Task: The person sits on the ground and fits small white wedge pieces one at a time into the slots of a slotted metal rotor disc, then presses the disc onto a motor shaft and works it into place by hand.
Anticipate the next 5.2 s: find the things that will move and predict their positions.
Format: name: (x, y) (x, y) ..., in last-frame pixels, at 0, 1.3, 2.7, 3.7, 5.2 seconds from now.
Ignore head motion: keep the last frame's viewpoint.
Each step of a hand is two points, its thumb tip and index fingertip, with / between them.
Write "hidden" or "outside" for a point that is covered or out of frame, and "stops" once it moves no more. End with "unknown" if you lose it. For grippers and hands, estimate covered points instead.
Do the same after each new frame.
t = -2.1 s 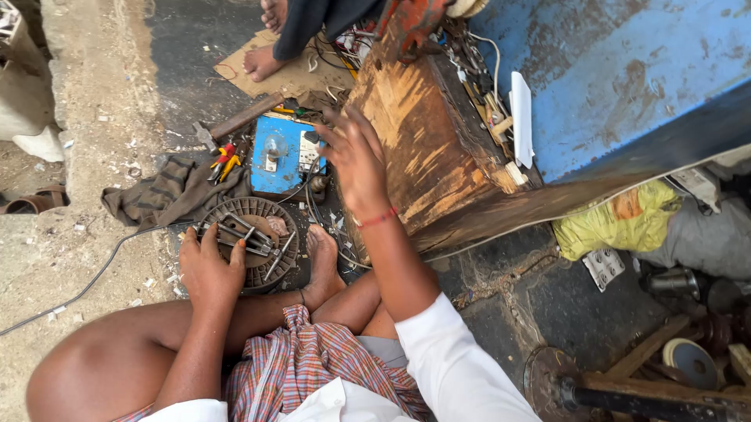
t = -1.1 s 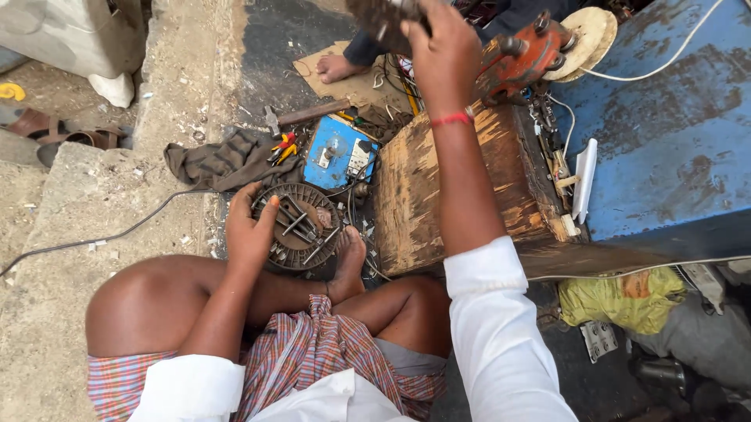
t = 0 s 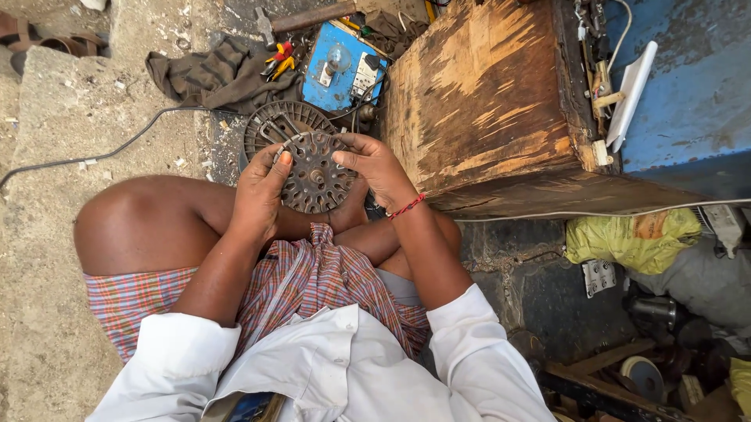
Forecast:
slotted metal rotor disc: (315, 172) (308, 174) (303, 178) (301, 170) (238, 144)
left hand: (284, 157)/(292, 149) (277, 159)/(284, 149) (262, 169)/(272, 153) (259, 162)/(269, 148) (198, 150)/(209, 122)
right hand: (337, 154)/(331, 138) (332, 166)/(330, 143) (324, 181)/(325, 163) (321, 181)/(322, 159) outside

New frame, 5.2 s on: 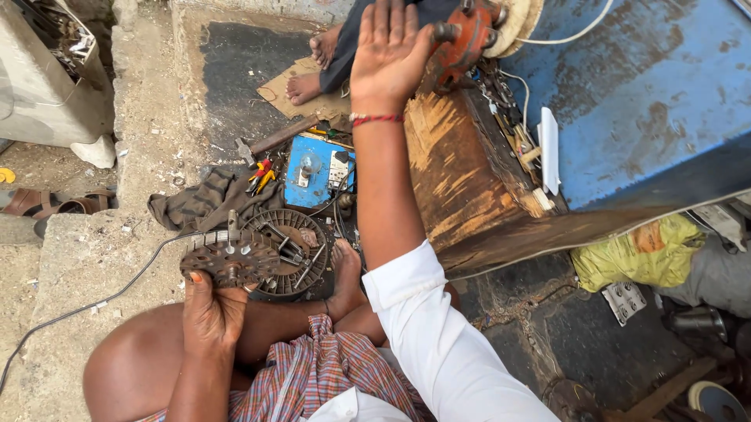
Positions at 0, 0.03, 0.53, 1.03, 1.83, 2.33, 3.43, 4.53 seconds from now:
slotted metal rotor disc: (231, 259) (230, 259) (231, 261) (215, 257) (202, 256) (205, 256) (220, 242) (172, 239)
round finned motor housing with bolts: (289, 251) (289, 251) (289, 251) (289, 251) (289, 251) (289, 251) (289, 251) (269, 252)
bunch of small white wedge pieces: hidden hidden (407, 37) (408, 130) (309, 235) hidden hidden (337, 272)
left hand: (195, 274)/(203, 246) (195, 275)/(203, 247) (195, 279)/(204, 253) (179, 281)/(186, 250) (166, 281)/(172, 251) (169, 279)/(173, 250) (186, 250)/(192, 239) (137, 257)/(140, 244)
right hand: (433, 31)/(411, 2) (436, 26)/outside (445, 15)/(428, 20) (429, 131)/(419, 126) (286, 218)/(290, 223) (275, 241)/(282, 233) (337, 221)/(340, 224) (319, 253)/(324, 259)

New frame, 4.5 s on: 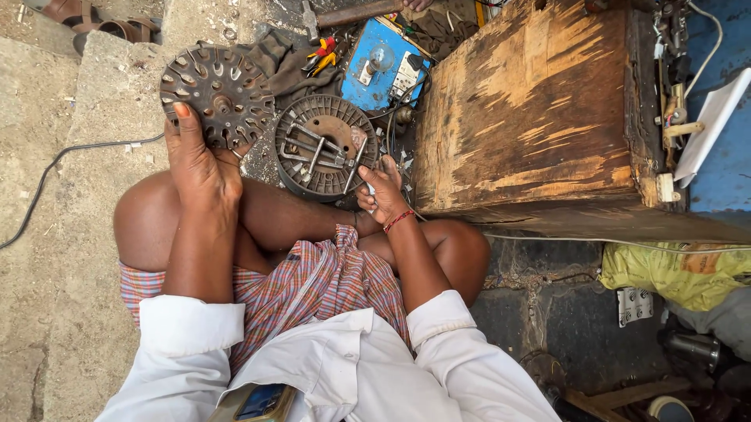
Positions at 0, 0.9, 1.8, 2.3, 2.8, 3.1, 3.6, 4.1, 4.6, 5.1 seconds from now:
slotted metal rotor disc: (217, 97) (217, 102) (248, 117) (251, 118) (257, 123) (268, 126) (311, 163) (318, 170) (318, 160) (312, 162)
round finned motor housing with bolts: (325, 147) (297, 91) stops
bunch of small white wedge pieces: (371, 188) (335, 144) (343, 165) (341, 173) stops
small white wedge piece: hidden hidden hidden hidden hidden (352, 156) (370, 154) (348, 197) (302, 207) (305, 207)
left hand: (179, 106)/(184, 93) (177, 111)/(183, 94) (211, 121)/(216, 111) (216, 123)/(220, 110) (222, 128)/(225, 118) (233, 129)/(237, 122) (284, 160)/(286, 154) (300, 173)/(297, 166) stops
right hand: (359, 162)/(361, 170) (321, 114)/(322, 127) (343, 144)/(335, 146) (349, 152)/(345, 143) (337, 165)/(344, 148) (342, 152)/(348, 145) (381, 154)/(378, 147) (358, 196)/(351, 190) (309, 206)/(307, 199) (306, 207)/(305, 201)

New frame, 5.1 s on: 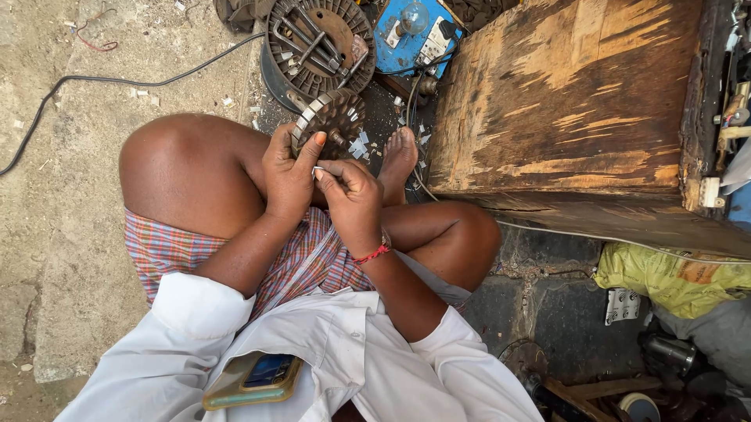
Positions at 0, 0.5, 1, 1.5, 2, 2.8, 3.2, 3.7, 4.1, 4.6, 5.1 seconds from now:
slotted metal rotor disc: (329, 124) (329, 123) (329, 124) (329, 127) (322, 121) (322, 120) (322, 120) (310, 103) (296, 107) (300, 108) (317, 126)
small white wedge piece: (317, 171) (317, 169) (314, 171) (316, 173) (317, 168) (318, 163) (322, 179) (303, 210) (289, 231) (329, 199) (369, 166)
left hand: (319, 136)/(312, 132) (319, 135)/(313, 129) (317, 135)/(312, 130) (322, 139)/(314, 132) (314, 132)/(307, 127) (317, 130)/(309, 125) (318, 131)/(310, 127) (301, 119)/(292, 114) (287, 119)/(276, 110) (286, 121)/(276, 118) (298, 126)/(294, 120)
right hand: (318, 172)/(319, 165) (321, 168)/(318, 158) (321, 168)/(317, 159) (320, 171)/(319, 165) (325, 168)/(324, 162) (320, 170)/(319, 160) (330, 175)/(320, 165) (335, 193)/(327, 186) (312, 250)/(307, 242) (293, 231)/(288, 231) (371, 168)/(366, 160)

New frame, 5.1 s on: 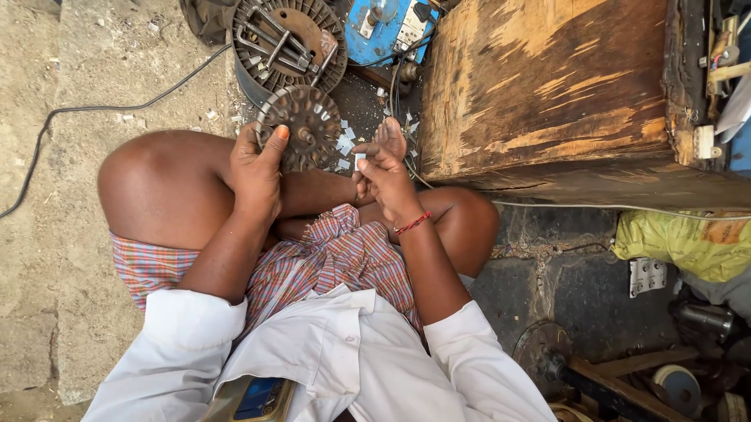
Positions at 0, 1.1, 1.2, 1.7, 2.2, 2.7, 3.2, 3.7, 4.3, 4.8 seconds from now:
slotted metal rotor disc: (299, 128) (311, 141) (313, 141) (322, 147) (323, 147) (324, 147) (322, 145) (322, 144) (325, 147) (327, 149)
small white wedge piece: (359, 162) (359, 158) (359, 158) (366, 157) (371, 160) (373, 155) (369, 159) (369, 159) (372, 152) (356, 150)
left hand: (280, 130)/(275, 125) (293, 138)/(290, 133) (295, 139)/(292, 134) (304, 144)/(302, 139) (306, 144)/(305, 138) (306, 143)/(305, 137) (305, 141)/(304, 137) (304, 141)/(303, 137) (308, 143)/(309, 139) (312, 142)/(312, 138)
right hand: (361, 163)/(356, 156) (367, 151)/(362, 151) (366, 155)/(361, 152) (363, 165)/(359, 150) (367, 165)/(364, 150) (372, 161)/(370, 149) (363, 168)/(364, 148) (360, 166)/(365, 150) (361, 159)/(369, 147) (351, 160)/(355, 144)

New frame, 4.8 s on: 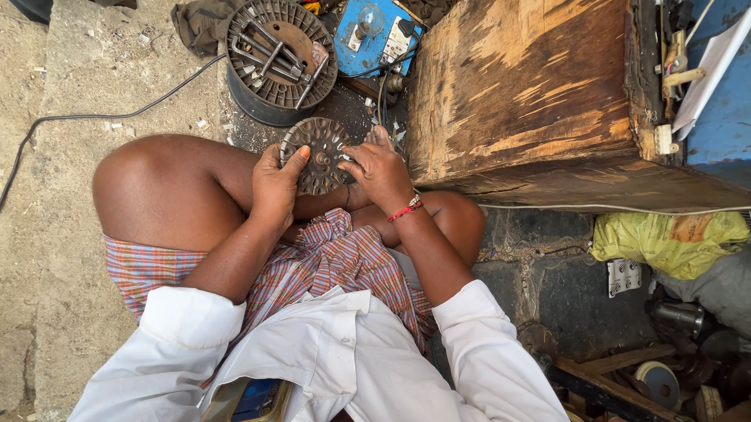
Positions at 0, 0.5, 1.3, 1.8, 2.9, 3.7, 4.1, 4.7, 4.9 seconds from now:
small white wedge piece: (346, 157) (354, 154) (351, 151) (343, 150) (341, 146) stops
left hand: (302, 149)/(302, 145) (302, 146)/(303, 143) (303, 146)/(304, 143) (303, 144)/(303, 141) (301, 141)/(301, 140) (301, 142)/(300, 140) (300, 141)/(300, 141) (293, 139)/(294, 137) (292, 138)/(294, 138)
right hand: (341, 166)/(344, 151) (352, 163)/(347, 144) (352, 160)/(348, 143) (347, 158)/(343, 146) (344, 156)/(341, 142) (344, 155)/(344, 142) (342, 154)/(341, 141) stops

